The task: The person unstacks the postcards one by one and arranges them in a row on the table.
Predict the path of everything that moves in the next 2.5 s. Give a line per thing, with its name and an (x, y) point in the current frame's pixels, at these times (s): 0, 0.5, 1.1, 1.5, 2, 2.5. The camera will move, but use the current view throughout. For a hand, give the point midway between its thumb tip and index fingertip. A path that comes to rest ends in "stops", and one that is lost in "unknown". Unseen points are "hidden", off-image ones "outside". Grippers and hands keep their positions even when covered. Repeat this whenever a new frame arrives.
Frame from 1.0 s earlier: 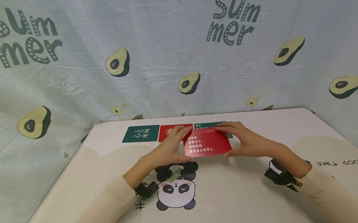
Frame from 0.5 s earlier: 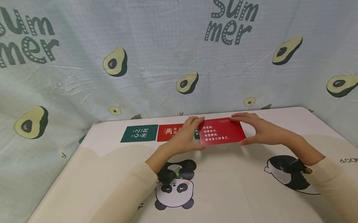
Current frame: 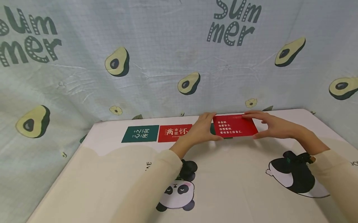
red postcard with lines of small white text: (234, 126) (244, 127) (249, 129) stops
left hand: (217, 126) (227, 128) (234, 129) stops
right hand: (245, 128) (252, 128) (256, 132) stops

